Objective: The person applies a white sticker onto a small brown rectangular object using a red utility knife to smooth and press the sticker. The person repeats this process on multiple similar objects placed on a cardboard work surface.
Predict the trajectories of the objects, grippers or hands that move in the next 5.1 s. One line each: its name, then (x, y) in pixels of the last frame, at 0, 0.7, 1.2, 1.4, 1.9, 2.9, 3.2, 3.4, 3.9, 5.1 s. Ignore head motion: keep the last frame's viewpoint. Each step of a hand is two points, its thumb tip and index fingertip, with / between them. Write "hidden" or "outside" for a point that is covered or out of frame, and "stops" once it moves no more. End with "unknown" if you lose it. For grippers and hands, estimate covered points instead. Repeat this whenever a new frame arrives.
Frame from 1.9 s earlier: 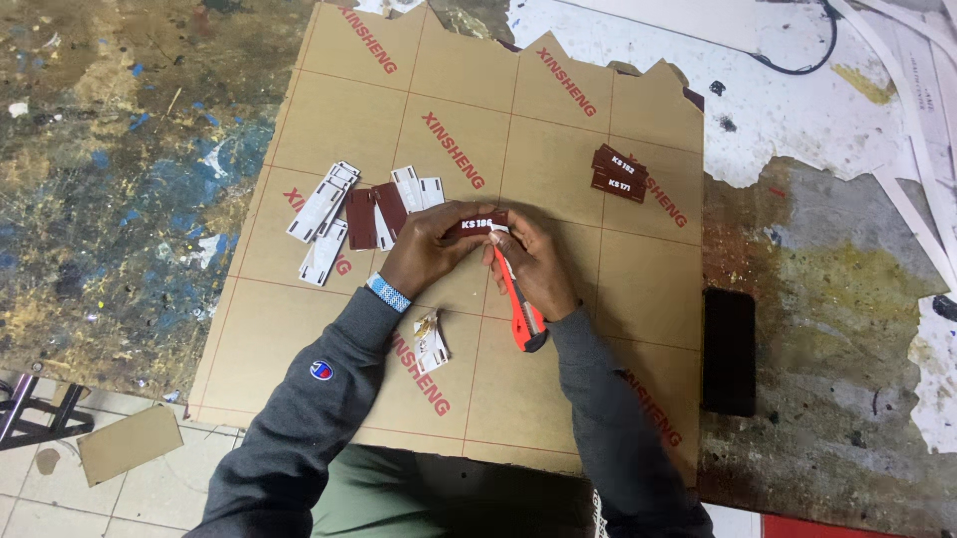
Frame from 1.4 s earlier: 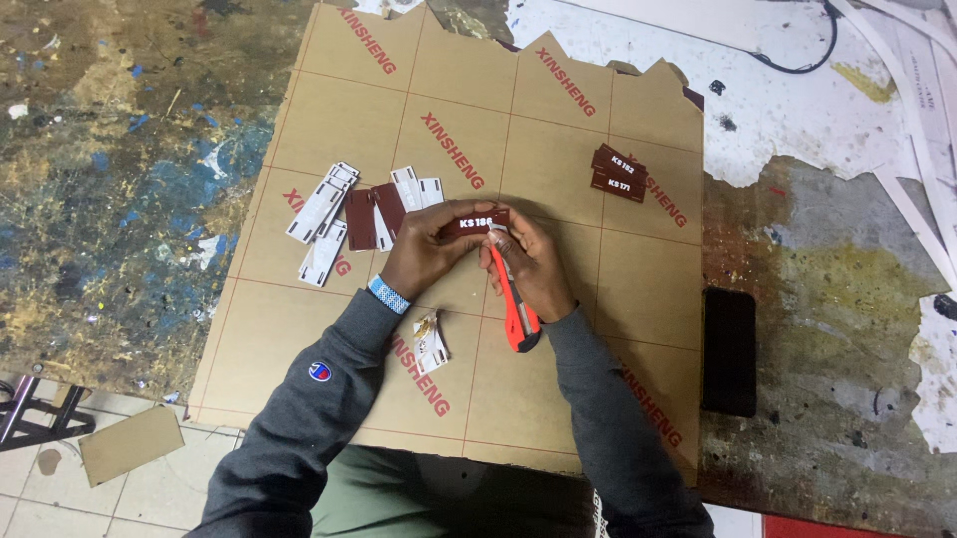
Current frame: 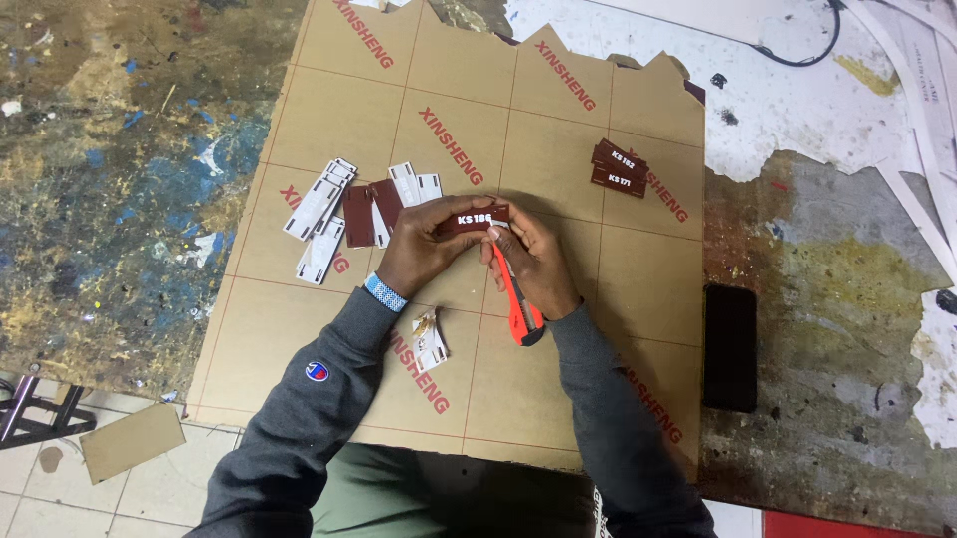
red utility knife: (516, 290) (514, 291) (528, 278) (539, 285) (521, 292) (518, 297) stops
left hand: (496, 237)/(493, 201) (492, 239)/(491, 202) (479, 226)/(473, 189) (480, 226)/(473, 188) (492, 233)/(486, 197) (494, 243)/(493, 205) (493, 244)/(499, 208) stops
right hand: (494, 228)/(484, 199) (494, 228)/(484, 197) (526, 212)/(515, 191) (529, 216)/(520, 196) (510, 236)/(497, 198) (499, 242)/(486, 211) stops

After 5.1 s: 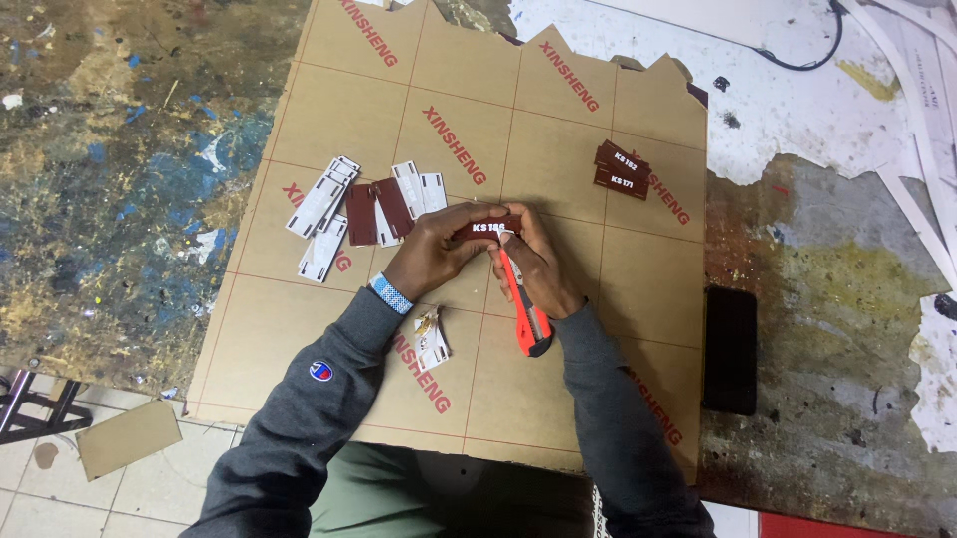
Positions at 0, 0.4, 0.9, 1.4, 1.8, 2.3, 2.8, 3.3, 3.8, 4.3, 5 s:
brown rectangular tag marked KS 186: (487, 227) (487, 227) (488, 226) (487, 227) (489, 228) (490, 229) (488, 226) (475, 211) (488, 226) stops
red utility knife: (522, 300) (525, 298) (525, 299) (526, 299) (525, 299) (526, 302) (528, 296) (548, 282) (528, 299) stops
left hand: (500, 245)/(506, 210) (498, 244)/(505, 209) (499, 244)/(503, 211) (499, 244)/(504, 209) (500, 244)/(506, 209) (499, 245)/(506, 212) (499, 244)/(498, 210) (489, 228)/(489, 192) (501, 243)/(503, 208) stops
right hand: (505, 240)/(490, 217) (504, 239)/(488, 213) (505, 238)/(491, 212) (506, 240)/(492, 215) (506, 240)/(491, 217) (503, 240)/(487, 220) (511, 233)/(496, 206) (548, 214)/(532, 203) (507, 239)/(493, 225) (507, 239)/(492, 213) (506, 240)/(493, 217)

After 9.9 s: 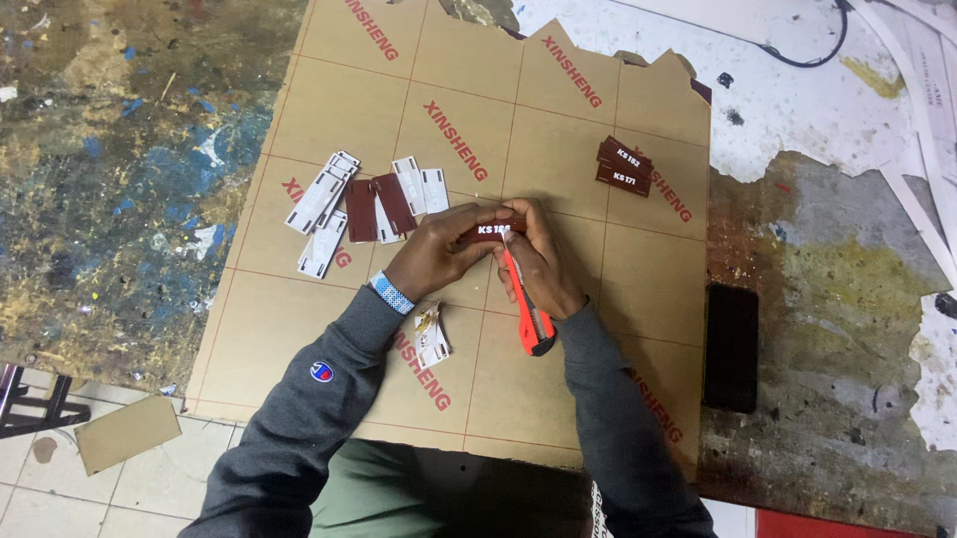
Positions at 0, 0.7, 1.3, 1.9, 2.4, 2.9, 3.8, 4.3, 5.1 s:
brown rectangular tag marked KS 186: (493, 229) (491, 229) (492, 229) (470, 192) (469, 200) (496, 236) (493, 242) stops
red utility knife: (526, 299) (526, 298) (525, 299) (539, 291) (539, 261) (569, 274) (567, 244) stops
left hand: (504, 245)/(510, 212) (502, 243)/(508, 211) (505, 245)/(514, 210) (481, 211)/(479, 170) (481, 214)/(481, 180) (501, 254)/(509, 220) (498, 260)/(506, 227) (495, 261)/(506, 232) (494, 261)/(506, 241)
right hand: (508, 236)/(497, 214) (509, 237)/(494, 216) (509, 235)/(496, 212) (528, 237)/(528, 220) (532, 203)/(522, 204) (538, 232)/(539, 224) (519, 231)/(511, 232) (513, 237)/(504, 233) (513, 236)/(504, 233)

